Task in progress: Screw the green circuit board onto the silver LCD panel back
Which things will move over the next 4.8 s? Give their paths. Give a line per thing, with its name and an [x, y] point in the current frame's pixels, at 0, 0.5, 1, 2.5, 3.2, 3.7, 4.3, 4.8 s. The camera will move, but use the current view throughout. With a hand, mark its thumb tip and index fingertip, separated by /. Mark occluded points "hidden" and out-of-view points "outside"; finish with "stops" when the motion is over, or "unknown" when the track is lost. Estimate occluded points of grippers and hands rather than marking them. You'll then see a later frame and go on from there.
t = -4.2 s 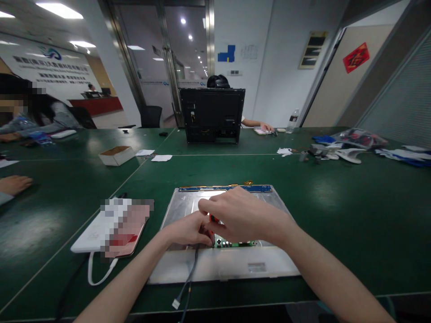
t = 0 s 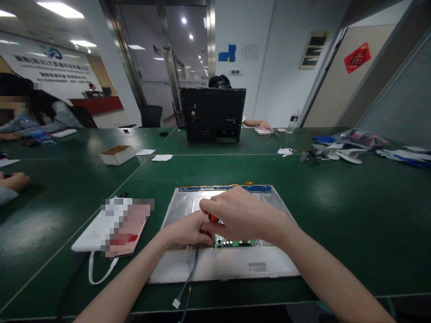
right hand: [210, 224]/[210, 217] [213, 227]/[211, 220] [214, 230]/[213, 222] [217, 227]/[215, 223] [217, 232]/[213, 225] [216, 231]/[214, 224] [218, 234]/[216, 226] [215, 225]/[210, 219]

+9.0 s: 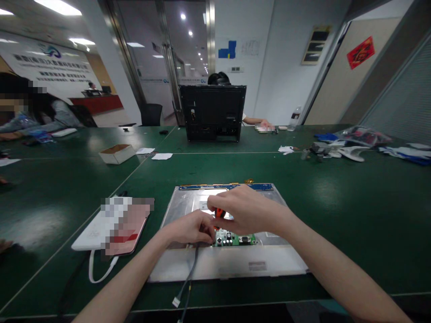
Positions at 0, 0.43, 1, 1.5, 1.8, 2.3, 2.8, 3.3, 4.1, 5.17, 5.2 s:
right hand: [216, 221]/[217, 217] [218, 221]/[216, 217] [221, 222]/[212, 214] [214, 221]/[214, 214] [220, 223]/[211, 217] [216, 223]/[211, 215] [216, 224]/[213, 218] [212, 225]/[220, 218] [213, 224]/[218, 220] [213, 229]/[214, 217] [212, 230]/[214, 217]

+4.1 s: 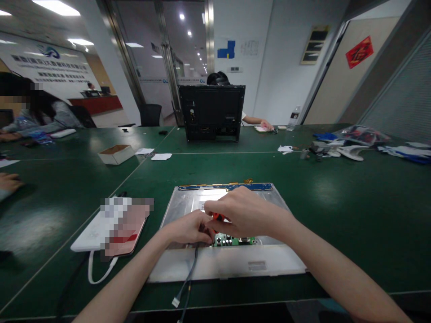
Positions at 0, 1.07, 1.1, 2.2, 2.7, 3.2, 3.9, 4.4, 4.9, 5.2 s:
right hand: [212, 224]/[217, 220] [212, 229]/[213, 217] [211, 230]/[213, 217] [214, 223]/[212, 217] [211, 224]/[216, 218] [213, 226]/[213, 218] [211, 224]/[215, 216] [216, 225]/[211, 216] stops

